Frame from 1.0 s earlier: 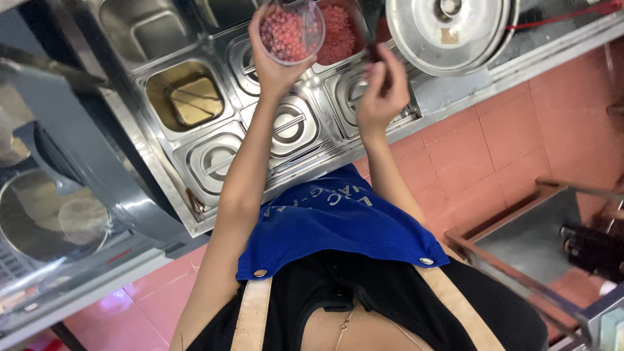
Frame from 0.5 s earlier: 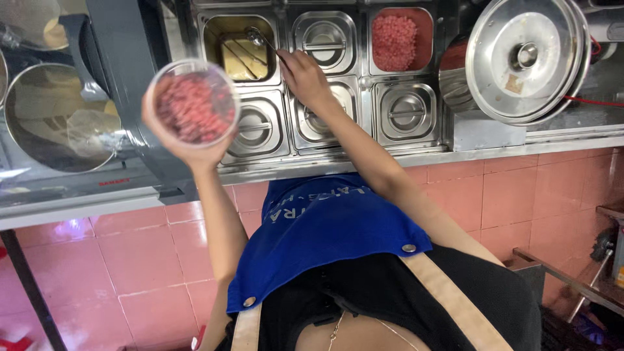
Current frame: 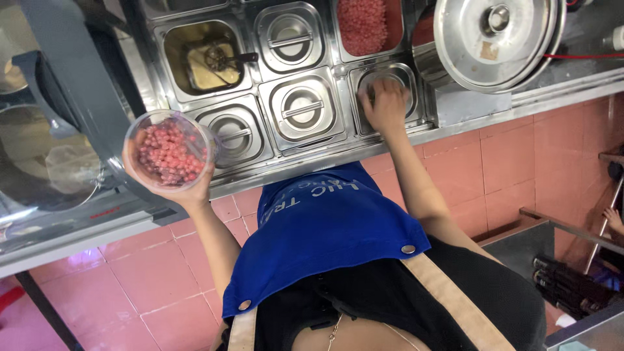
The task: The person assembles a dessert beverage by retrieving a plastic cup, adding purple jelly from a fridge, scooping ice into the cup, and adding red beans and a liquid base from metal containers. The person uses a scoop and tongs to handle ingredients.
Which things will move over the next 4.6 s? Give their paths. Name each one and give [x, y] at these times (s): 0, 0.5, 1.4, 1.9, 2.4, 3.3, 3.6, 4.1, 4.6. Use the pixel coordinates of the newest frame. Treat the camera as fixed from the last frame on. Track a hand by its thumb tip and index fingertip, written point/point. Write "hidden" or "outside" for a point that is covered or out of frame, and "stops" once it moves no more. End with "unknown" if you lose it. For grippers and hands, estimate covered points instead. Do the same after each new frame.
clear plastic cup with pink pearls: [169, 151] [191, 154] [66, 252] [21, 279] [107, 264] [12, 238] [3, 238] outside outside
square steel pan lid: [387, 95] [364, 26] [342, 0] stops
sliding glass freezer lid with gray frame: [49, 132] [49, 132] outside outside outside outside stops
left hand: [214, 154]/[131, 143] [233, 158]/[153, 148] [105, 229]/[25, 270] [54, 257]/[1, 294] [137, 245]/[106, 249] [38, 224]/outside [35, 223]/outside outside outside
right hand: [361, 91]/[370, 85] [338, 22]/[351, 24] [76, 63]/[48, 61] outside unknown

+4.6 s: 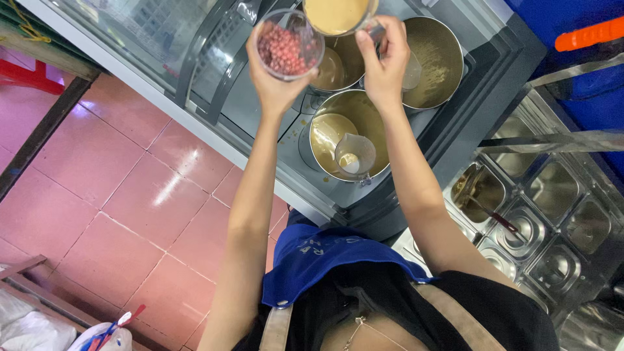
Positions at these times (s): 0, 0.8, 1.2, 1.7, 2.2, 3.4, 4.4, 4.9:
clear plastic cup with pink pearls: [288, 45] [294, 24] [302, 24] [310, 26] [308, 29] [255, 125] outside outside
clear plastic measuring jug: [338, 13] [345, 12] [356, 7] [366, 1] outside [338, 101] hidden hidden
left hand: [317, 70]/[262, 24] [327, 46]/outside [332, 46]/[282, 1] [336, 49]/[290, 2] [333, 52]/[289, 5] [297, 181]/[223, 140] outside outside
right hand: [361, 34]/[369, 31] [357, 29]/[371, 18] [362, 31]/[374, 21] [359, 39]/[369, 30] [376, 33]/[385, 29] [354, 158]/[357, 144] outside outside

